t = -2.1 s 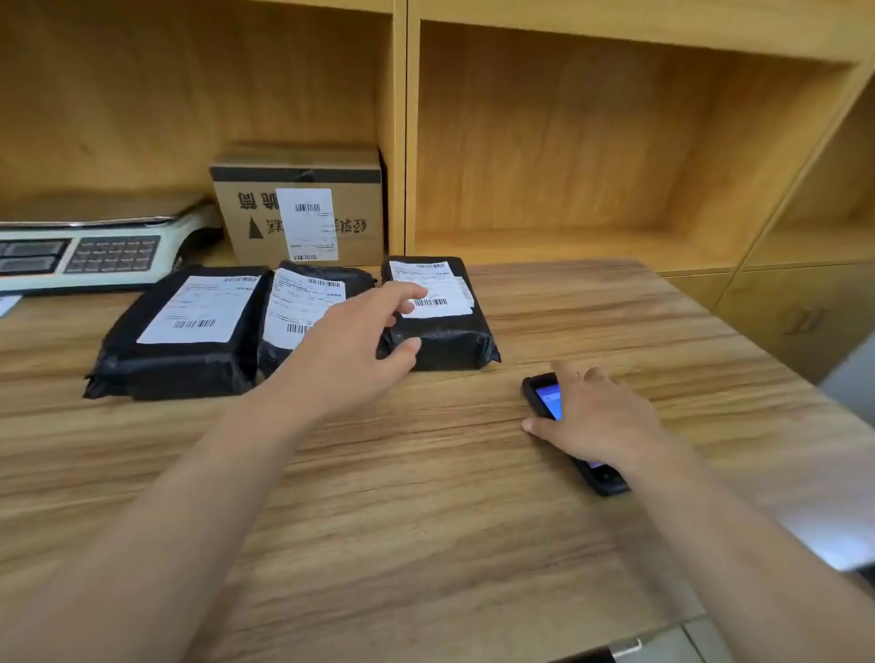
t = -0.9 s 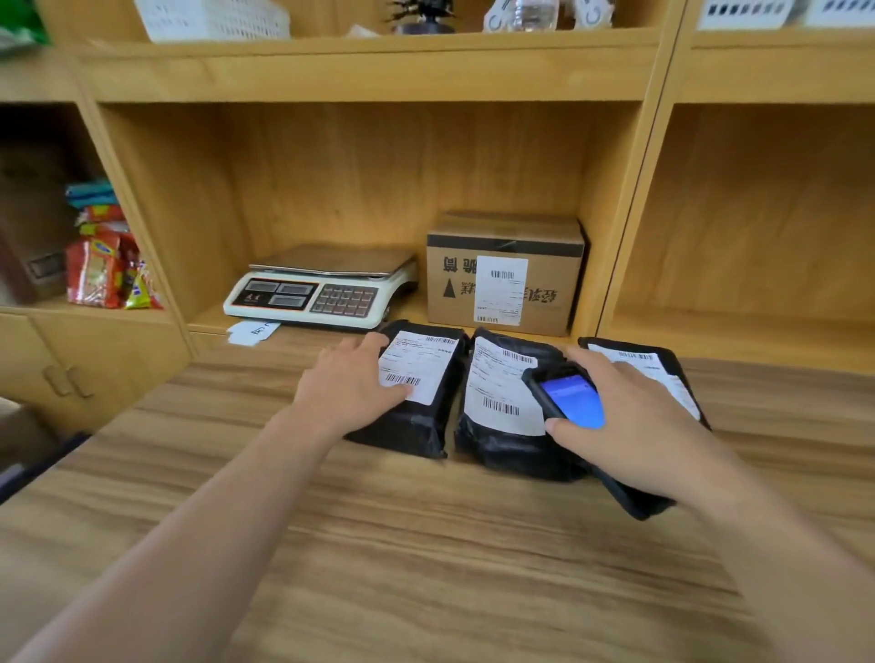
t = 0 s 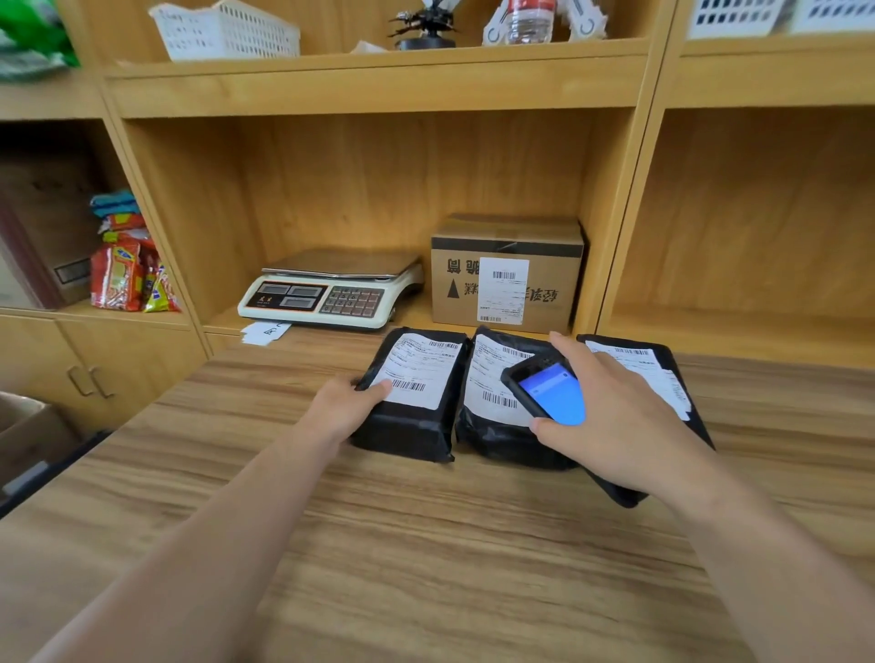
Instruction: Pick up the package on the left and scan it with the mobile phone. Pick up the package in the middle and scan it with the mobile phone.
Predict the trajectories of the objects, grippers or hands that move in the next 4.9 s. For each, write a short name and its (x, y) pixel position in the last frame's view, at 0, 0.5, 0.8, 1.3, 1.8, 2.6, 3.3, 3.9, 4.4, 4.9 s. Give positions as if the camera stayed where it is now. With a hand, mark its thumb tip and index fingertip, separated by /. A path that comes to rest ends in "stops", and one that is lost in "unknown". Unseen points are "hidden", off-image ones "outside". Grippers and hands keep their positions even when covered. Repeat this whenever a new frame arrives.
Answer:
black handheld phone with blue screen: (571, 424) (583, 434) (584, 437) (601, 455) (600, 475) (602, 461) (628, 467) (624, 469) (651, 472) (659, 474)
black package with white label: (412, 390) (396, 356) (403, 346) (427, 327) (416, 324) (398, 393) stops
left hand: (390, 379)/(384, 387) (342, 360)/(367, 363) (398, 375)/(369, 334) (434, 384)/(370, 304) (425, 382)/(357, 302) (361, 384)/(373, 369) (366, 377)/(371, 382) (443, 357)/(432, 304) (487, 373)/(481, 353) (502, 364)/(501, 362)
right hand: (530, 418)/(554, 325) (537, 429)/(561, 333) (542, 431)/(558, 333) (557, 453)/(558, 345) (554, 479)/(546, 365) (556, 457)/(573, 347) (580, 462)/(599, 357) (580, 459)/(601, 356) (612, 465)/(632, 366) (621, 467)/(644, 364)

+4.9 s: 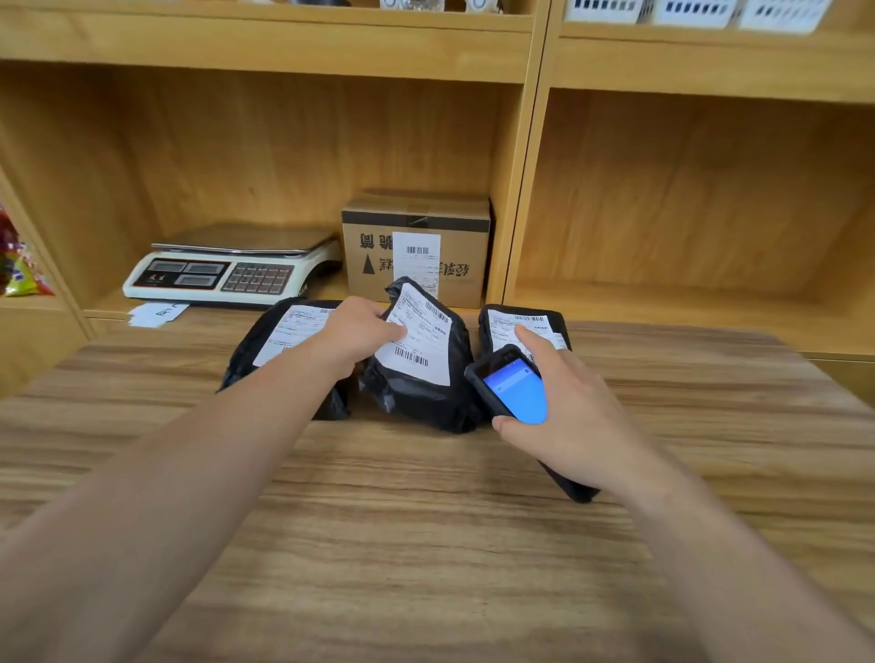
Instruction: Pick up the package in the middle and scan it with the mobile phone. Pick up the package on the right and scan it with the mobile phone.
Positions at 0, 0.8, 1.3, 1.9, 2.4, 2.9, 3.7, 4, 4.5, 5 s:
black handheld phone with blue screen: (529, 418) (522, 426) (511, 463) (515, 457) (521, 439) (529, 431) (537, 424) (570, 424) (608, 439) (603, 446)
black package with white label: (422, 354) (402, 314) (404, 311) (400, 318) (409, 345) (407, 370) stops
left hand: (404, 333)/(404, 331) (372, 293)/(376, 312) (371, 304)/(377, 323) (362, 311)/(374, 300) (368, 322)/(383, 328) (383, 345)/(342, 296) (371, 330)/(399, 278) (425, 294)/(441, 239) (476, 332)/(494, 323) (493, 352)/(499, 339)
right hand: (497, 415)/(519, 321) (481, 418)/(510, 319) (472, 465)/(485, 355) (474, 456)/(503, 339) (484, 439)/(524, 321) (492, 431)/(536, 316) (500, 425)/(541, 314) (535, 428)/(577, 317) (571, 442)/(616, 332) (566, 448)/(612, 338)

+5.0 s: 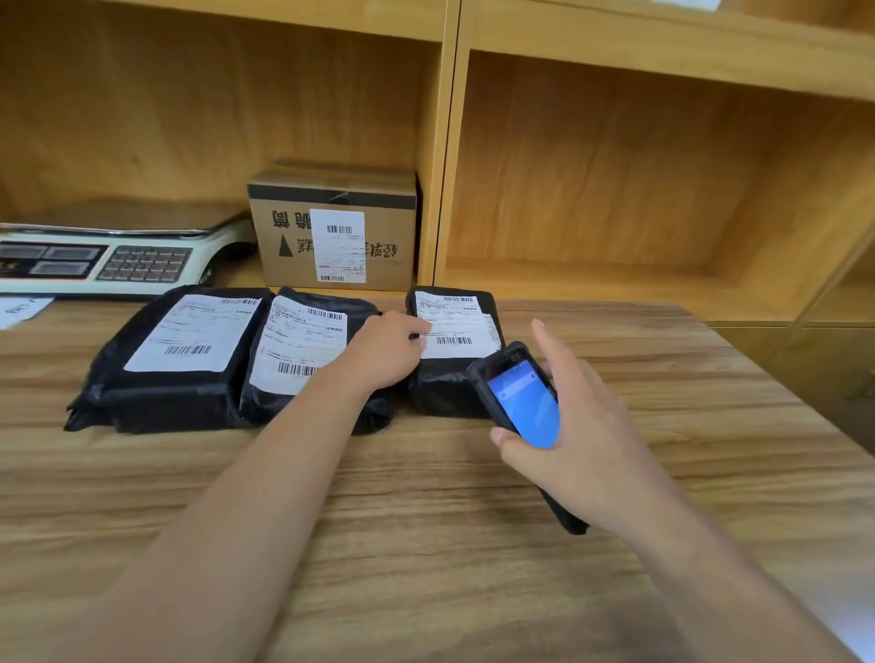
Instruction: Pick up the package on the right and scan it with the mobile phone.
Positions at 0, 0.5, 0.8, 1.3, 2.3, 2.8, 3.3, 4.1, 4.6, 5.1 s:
black handheld phone with blue screen: (532, 432) (548, 424) (551, 419) (558, 425) (568, 418) (563, 417) (562, 436) (567, 418) (563, 421) (583, 470)
black package with white label: (455, 347) (455, 326) (458, 285) (483, 269) (478, 265) (459, 259) (457, 260) (451, 349) stops
left hand: (421, 337)/(428, 323) (419, 320)/(419, 299) (419, 302)/(416, 260) (404, 297)/(423, 254) (400, 294)/(418, 248) (396, 294)/(404, 248) (390, 291)/(401, 245) (399, 339)/(412, 345) (399, 319)/(408, 336) (409, 309)/(420, 300)
right hand: (495, 437)/(538, 317) (509, 425)/(557, 306) (514, 417)/(564, 301) (519, 421)/(562, 309) (527, 411)/(574, 301) (525, 410)/(564, 301) (521, 430)/(551, 322) (525, 409)/(576, 305) (524, 411)/(571, 312) (538, 450)/(570, 365)

